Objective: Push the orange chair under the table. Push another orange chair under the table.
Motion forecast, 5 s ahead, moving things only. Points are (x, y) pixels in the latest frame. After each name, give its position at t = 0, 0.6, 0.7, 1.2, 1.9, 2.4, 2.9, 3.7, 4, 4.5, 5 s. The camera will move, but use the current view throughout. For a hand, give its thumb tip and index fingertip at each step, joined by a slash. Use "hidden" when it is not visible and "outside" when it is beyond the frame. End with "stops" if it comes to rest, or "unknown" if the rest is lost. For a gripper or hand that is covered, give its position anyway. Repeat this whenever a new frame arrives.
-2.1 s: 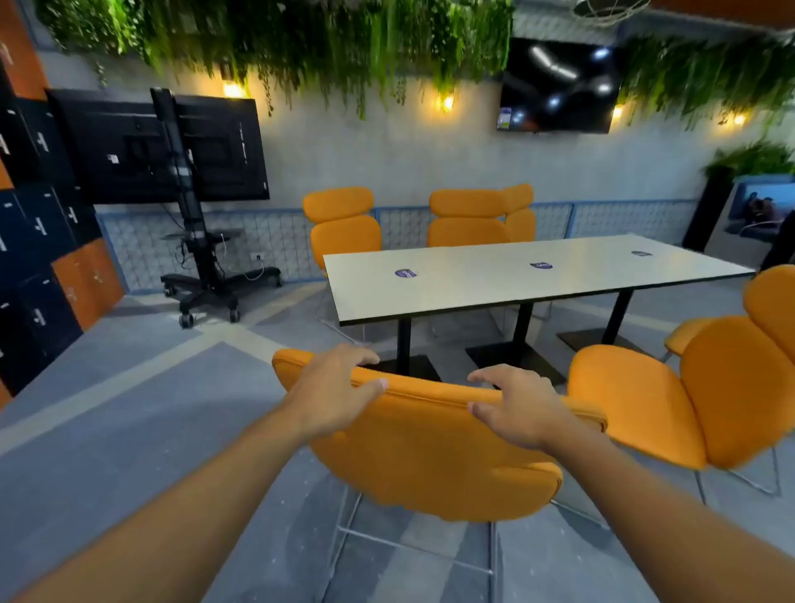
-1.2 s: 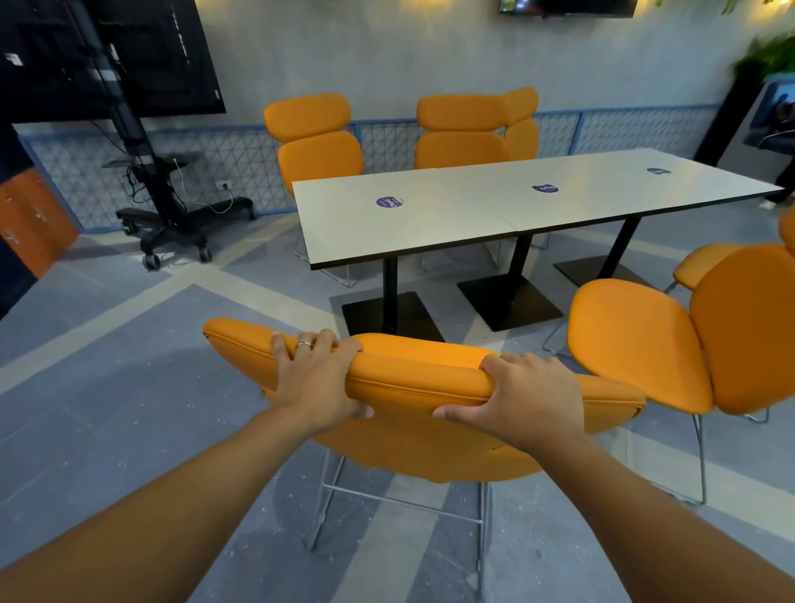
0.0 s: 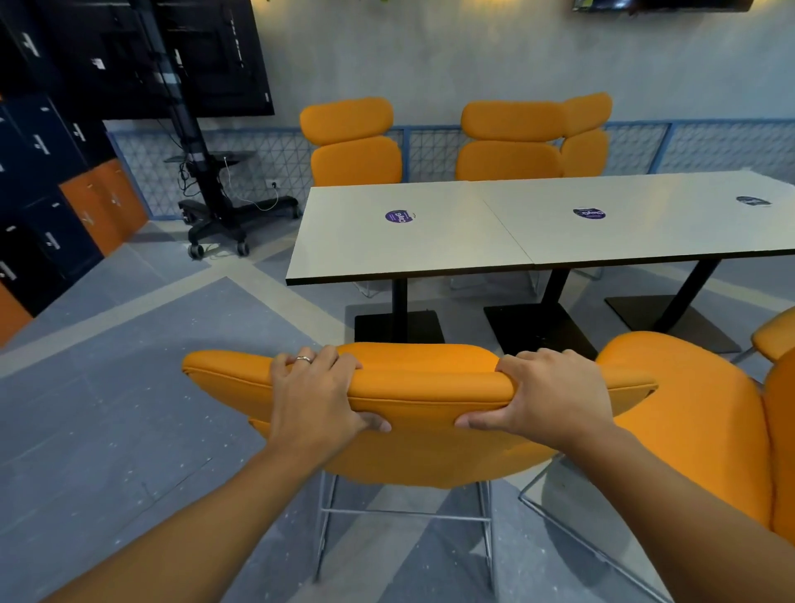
orange padded chair: (416, 433) (420, 372) (418, 366) (420, 342) stops
left hand: (396, 421)/(355, 375) (410, 323)/(380, 293) (410, 312)/(382, 285) (418, 272)/(391, 250) (419, 254)/(397, 235) (351, 221)/(343, 213) (219, 220)/(216, 215) (173, 194)/(172, 190) (187, 180)/(186, 178) (202, 169)/(204, 167) (223, 149)/(226, 149)
right hand: (458, 420)/(503, 387) (457, 314)/(492, 301) (456, 303)/(489, 292) (455, 259)/(483, 254) (455, 242)/(473, 239) (399, 218)/(401, 228) (279, 211)/(288, 214) (224, 207)/(233, 209) (229, 195)/(237, 199) (235, 181)/(244, 184) (250, 164)/(261, 165)

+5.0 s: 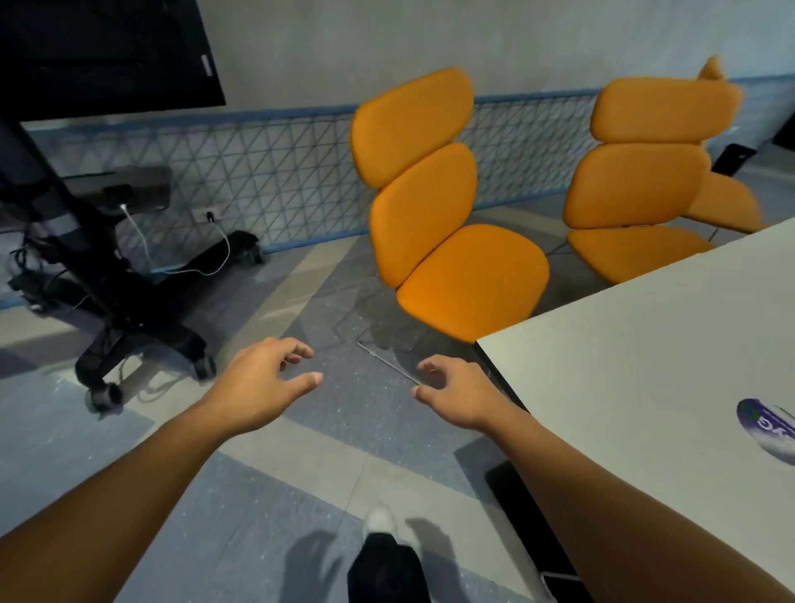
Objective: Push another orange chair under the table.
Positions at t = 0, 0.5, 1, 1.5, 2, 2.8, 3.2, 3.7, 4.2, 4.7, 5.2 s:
orange padded chair: (429, 205) (429, 205) (429, 205) (429, 205) (417, 199) (418, 191) (416, 183) (415, 176) (412, 167) (413, 155) (423, 144)
left hand: (321, 376)/(313, 354) (345, 214)/(341, 207) (341, 163)/(338, 160) (342, 117)/(343, 115) (385, 95)/(396, 78) (399, 98)/(429, 91) (397, 93)/(427, 96) (397, 93)/(425, 94) (400, 93)/(425, 93) (400, 92)/(424, 90) (417, 89)/(443, 88)
right hand: (412, 389)/(419, 367) (407, 241)/(417, 234) (401, 170)/(412, 165) (390, 87)/(409, 99) (390, 84)/(418, 91) (392, 83)/(413, 91) (391, 81)/(418, 89) (394, 84)/(404, 106) (393, 82)/(392, 106) (383, 83)/(384, 108) (402, 82)/(393, 101)

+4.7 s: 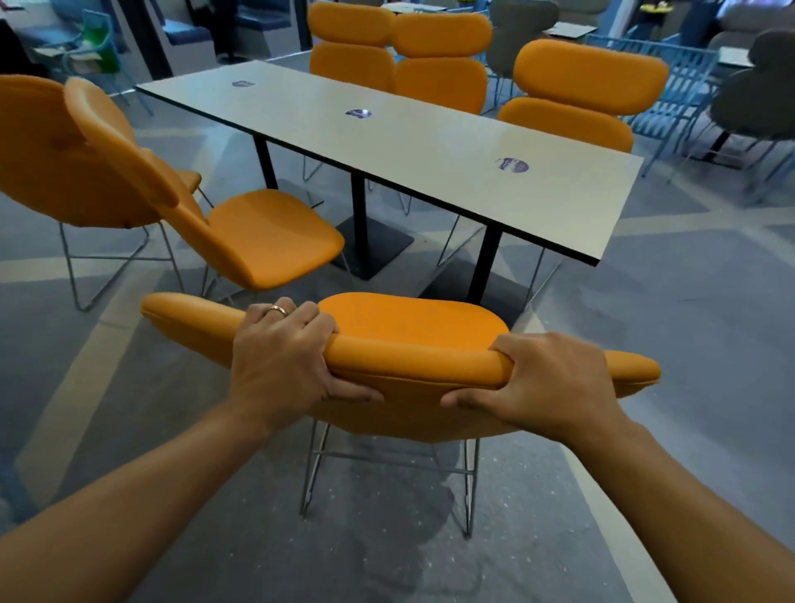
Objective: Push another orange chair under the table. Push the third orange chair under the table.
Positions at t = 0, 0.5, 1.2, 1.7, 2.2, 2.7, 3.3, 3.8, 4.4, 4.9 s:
orange padded chair: (404, 392) (390, 389) (389, 343) (402, 315) (421, 283) (431, 265) (442, 257) (450, 254) (456, 242) (456, 242)
left hand: (385, 389)/(320, 347) (317, 368)/(275, 319) (305, 256)/(304, 242) (334, 214)/(332, 208) (375, 171)/(368, 173) (397, 150)/(389, 153) (409, 137)/(399, 142) (383, 147)/(385, 127) (267, 171)/(273, 161) (108, 111)/(116, 113)
right hand: (450, 401)/(500, 377) (368, 380)/(441, 384) (376, 253)/(411, 304) (402, 214)/(423, 257) (433, 168)/(449, 206) (449, 149)/(464, 184) (460, 139)/(471, 170) (444, 146)/(461, 164) (304, 205)/(318, 190) (174, 179)/(194, 163)

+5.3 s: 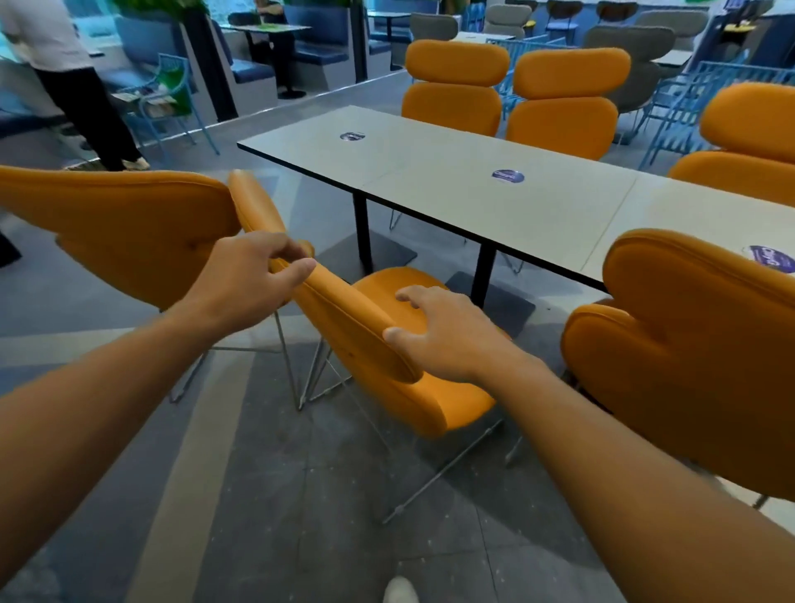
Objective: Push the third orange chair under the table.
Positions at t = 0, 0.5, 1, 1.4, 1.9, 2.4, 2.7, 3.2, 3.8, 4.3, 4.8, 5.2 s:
orange padded chair: (360, 336) (357, 326) (360, 330) (371, 334) (411, 325) (420, 319) (415, 316) (411, 318) (413, 319) (422, 294) (436, 280) (442, 274)
left hand: (315, 258)/(309, 254) (298, 233)/(297, 227) (294, 226)/(298, 251) (301, 223)/(297, 246) (362, 212)/(359, 234) (388, 225)/(390, 231) (341, 234)/(351, 216) (333, 237)/(327, 221) (336, 249)/(330, 222) (368, 223)/(359, 201) (390, 208)/(380, 187) (403, 198)/(391, 180)
right hand: (385, 326)/(395, 284) (317, 306)/(337, 274) (296, 261)/(330, 293) (323, 250)/(332, 291) (398, 230)/(414, 262) (430, 227)/(444, 256) (365, 235)/(418, 245) (353, 248)/(411, 247) (358, 249)/(414, 249) (391, 224)/(441, 228) (415, 208)/(460, 210) (427, 197)/(470, 200)

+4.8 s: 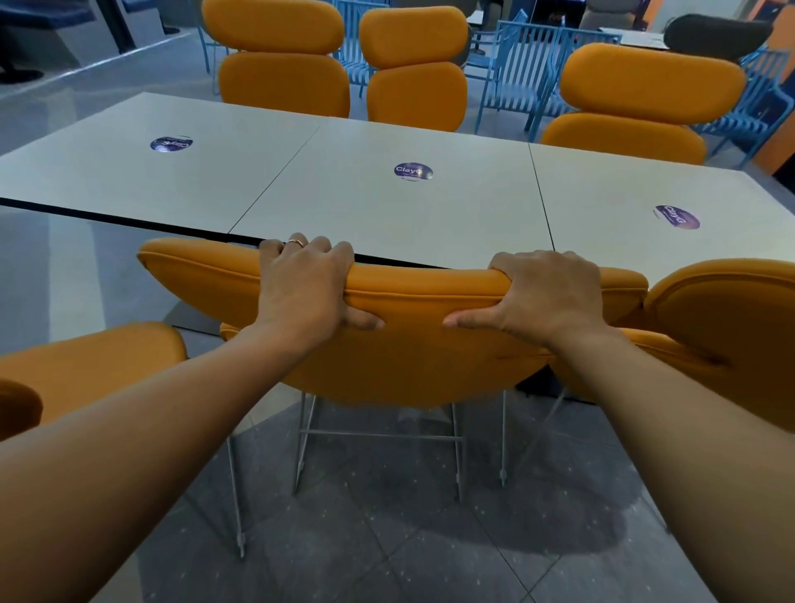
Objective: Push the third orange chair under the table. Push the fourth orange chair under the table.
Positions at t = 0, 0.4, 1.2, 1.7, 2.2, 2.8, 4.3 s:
orange padded chair: (397, 338) (400, 325) (397, 318) stops
orange padded chair: (56, 379) (56, 379) (56, 379) (56, 379) (56, 379) outside outside
left hand: (393, 321)/(342, 277) (395, 287)/(347, 252) (280, 347)/(270, 308) outside outside outside outside
right hand: (448, 317)/(493, 285) (446, 283)/(489, 259) (403, 301)/(409, 275) (189, 520)/(211, 478) outside outside outside

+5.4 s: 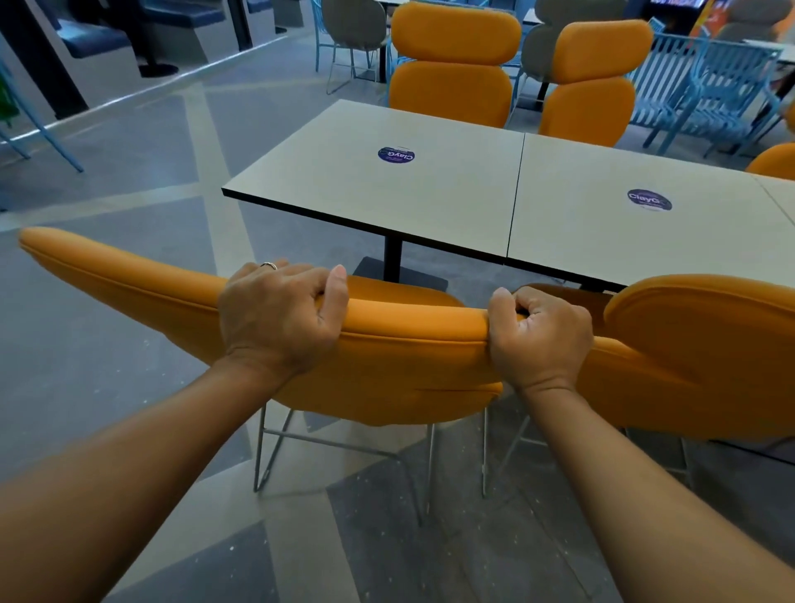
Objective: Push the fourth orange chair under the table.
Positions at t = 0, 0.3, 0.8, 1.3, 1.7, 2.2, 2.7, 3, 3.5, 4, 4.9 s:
orange padded chair: (342, 363) (342, 325) (318, 325) (271, 314) (238, 291) (243, 279) (280, 277) (285, 282) (270, 285) (245, 251) (297, 215)
left hand: (333, 263)/(325, 295) (342, 238)/(332, 271) (328, 265)/(328, 260) (224, 298)/(216, 256) (202, 267)/(191, 236) (224, 257)/(207, 222) (270, 259)/(252, 220) (266, 266)/(249, 228) (255, 269)/(234, 240) (216, 224)/(203, 198) (277, 184)/(265, 169)
right hand: (504, 286)/(506, 331) (498, 258)/(498, 300) (444, 258)/(457, 297) (284, 302)/(358, 288) (248, 271)/(331, 272) (268, 257)/(344, 251) (320, 258)/(381, 245) (316, 264)/(380, 254) (318, 270)/(379, 250) (265, 231)/(336, 233) (320, 189)/(374, 192)

